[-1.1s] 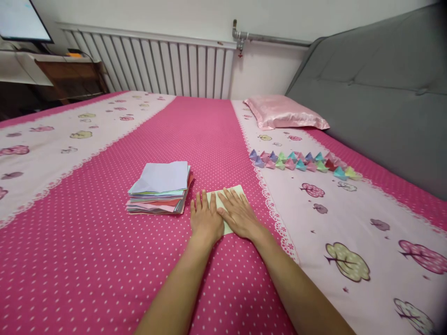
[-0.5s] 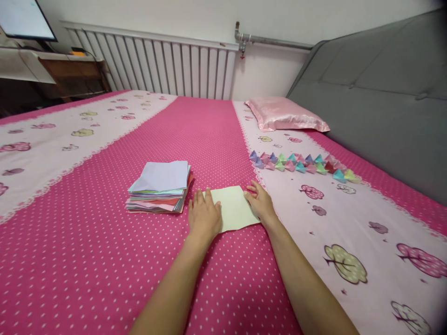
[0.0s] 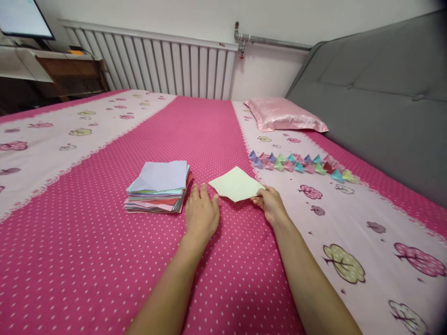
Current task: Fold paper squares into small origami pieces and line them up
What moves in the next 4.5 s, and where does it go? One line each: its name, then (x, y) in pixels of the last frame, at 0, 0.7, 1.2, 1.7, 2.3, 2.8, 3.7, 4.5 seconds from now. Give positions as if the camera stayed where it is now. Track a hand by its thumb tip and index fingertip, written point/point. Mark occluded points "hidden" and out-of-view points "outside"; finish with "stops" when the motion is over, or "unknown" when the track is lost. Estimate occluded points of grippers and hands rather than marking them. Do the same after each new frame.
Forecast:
pale yellow-green paper square: (236, 184) (235, 189) (239, 198) (237, 212) (233, 212) (233, 212) (235, 211) (235, 284)
left hand: (215, 196)/(204, 185) (215, 198)/(206, 188) (218, 198)/(208, 186) (228, 201)/(224, 187) (232, 215)/(235, 195) (227, 211)/(227, 195) (204, 213)/(206, 199) (194, 304)/(215, 286)
right hand: (255, 194)/(255, 186) (256, 198)/(255, 191) (253, 194)/(258, 184) (253, 196)/(257, 185) (221, 201)/(222, 187) (224, 199)/(229, 189) (252, 219)/(261, 195) (273, 301)/(253, 280)

